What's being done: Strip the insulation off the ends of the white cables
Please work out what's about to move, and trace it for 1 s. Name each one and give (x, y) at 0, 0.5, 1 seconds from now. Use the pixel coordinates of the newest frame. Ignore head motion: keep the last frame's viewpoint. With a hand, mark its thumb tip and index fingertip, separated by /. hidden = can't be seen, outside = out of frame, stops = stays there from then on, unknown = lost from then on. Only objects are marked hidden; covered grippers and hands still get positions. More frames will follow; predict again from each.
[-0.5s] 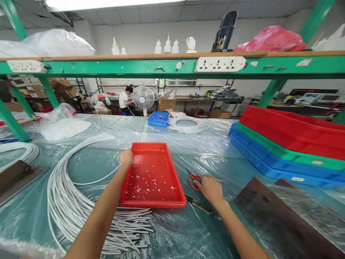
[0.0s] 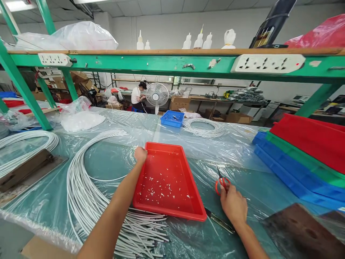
single white cable: (111, 180) (109, 177) (106, 173)
red-handled scissors: (221, 183) (233, 173) (207, 174)
right hand: (221, 187)/(225, 187) (225, 174)/(230, 174) (189, 166)/(191, 173)

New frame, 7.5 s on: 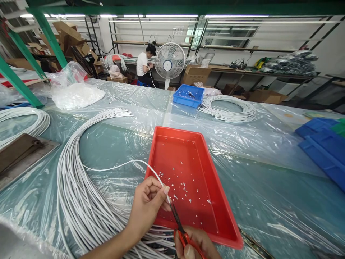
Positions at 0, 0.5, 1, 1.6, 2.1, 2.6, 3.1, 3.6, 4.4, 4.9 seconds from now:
single white cable: (121, 165) (120, 166) (122, 165) (125, 169) (125, 170) (126, 170) (125, 170) (123, 175) (124, 184) (124, 186)
red-handled scissors: hidden hidden hidden (188, 232) (189, 233) (200, 228) (206, 223) (203, 227) (210, 235) (210, 231)
left hand: (170, 185)/(165, 193) (168, 185)/(163, 194) (174, 192)/(169, 199) (180, 204)/(177, 212) (184, 205)/(178, 213) (185, 201)/(182, 213) (181, 201)/(187, 207) (175, 195)/(175, 200) (181, 209)/(190, 206) (182, 211)/(188, 210)

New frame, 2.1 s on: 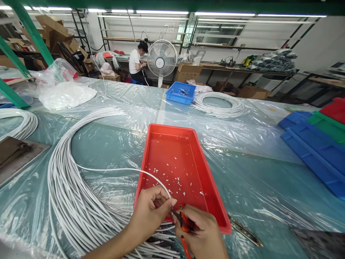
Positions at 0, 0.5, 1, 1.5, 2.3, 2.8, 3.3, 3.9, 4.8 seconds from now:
single white cable: (119, 169) (119, 169) (118, 168) (116, 173) (117, 183) (118, 185) (117, 185) (118, 185) (118, 190)
red-handled scissors: (183, 224) (192, 219) (198, 214) (195, 218) (201, 224) (201, 220) stops
left hand: (177, 198)/(171, 207) (177, 195)/(175, 206) (173, 195)/(180, 200) (168, 189)/(168, 195) (174, 202)/(182, 199) (174, 205)/(180, 203) (175, 205)/(180, 204) (175, 206)/(183, 203) (176, 206)/(183, 204)
right hand: (181, 224)/(187, 233) (180, 222)/(181, 225) (178, 213)/(185, 221) (178, 209)/(174, 209) (182, 208)/(181, 207) (181, 208)/(182, 204) (185, 205)/(184, 208) (187, 205)/(187, 212) (181, 201)/(181, 208)

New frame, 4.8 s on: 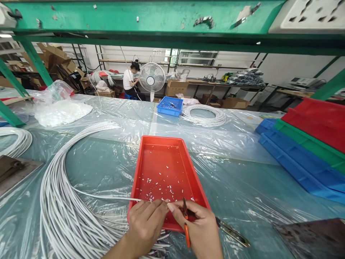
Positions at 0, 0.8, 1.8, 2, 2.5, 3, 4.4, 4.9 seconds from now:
single white cable: (113, 198) (110, 173) (110, 173) (110, 172) (109, 173) (109, 176) stops
red-handled scissors: (186, 219) (183, 218) (167, 227) (163, 228) (162, 227) (161, 227) hidden (164, 230)
left hand: (165, 209)/(171, 207) (157, 190)/(160, 194) (150, 186)/(155, 190) (150, 187)/(155, 189) (153, 189)/(153, 194) (151, 188)/(151, 196) (152, 189)/(153, 196) (150, 190)/(154, 195)
right hand: (169, 205)/(170, 211) (170, 209)/(168, 204) (165, 241)/(163, 245) (165, 232)/outside unknown

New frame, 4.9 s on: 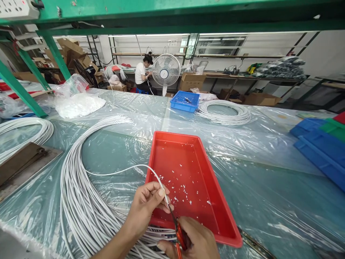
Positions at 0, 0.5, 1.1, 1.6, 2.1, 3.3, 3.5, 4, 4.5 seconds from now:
single white cable: (123, 170) (121, 164) (121, 162) (121, 163) (121, 166) (119, 181) (121, 172) (122, 171) (123, 170)
red-handled scissors: (179, 232) (179, 228) (179, 227) (187, 228) (196, 230) (184, 218) (176, 228) (195, 206) (185, 221)
left hand: (167, 189)/(171, 195) (166, 191)/(172, 196) (165, 194)/(172, 199) (166, 194)/(172, 198) (168, 198)/(172, 201) (170, 208)/(173, 213) (169, 198)/(169, 208) (168, 193)/(172, 197) (171, 196)/(174, 203)
right hand: (160, 239)/(180, 242) (166, 231)/(183, 227) (167, 234)/(182, 228) unknown

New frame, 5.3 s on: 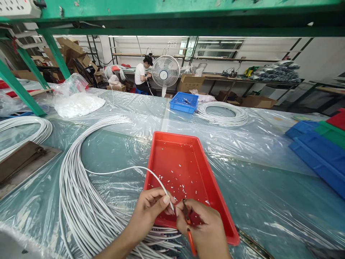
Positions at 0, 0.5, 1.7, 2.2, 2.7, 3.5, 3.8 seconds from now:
single white cable: (123, 169) (123, 174) (122, 169) (122, 171) (121, 167) (122, 180) (123, 176)
red-handled scissors: (188, 219) (196, 200) hidden hidden (199, 229) (192, 224) (187, 227)
left hand: (172, 195)/(177, 206) (167, 190)/(171, 201) (164, 188)/(169, 201) (164, 187)/(168, 198) (165, 192)/(171, 197) (168, 209)/(175, 209) (169, 207)/(175, 209)
right hand: (180, 212)/(178, 218) (189, 195)/(190, 201) unknown

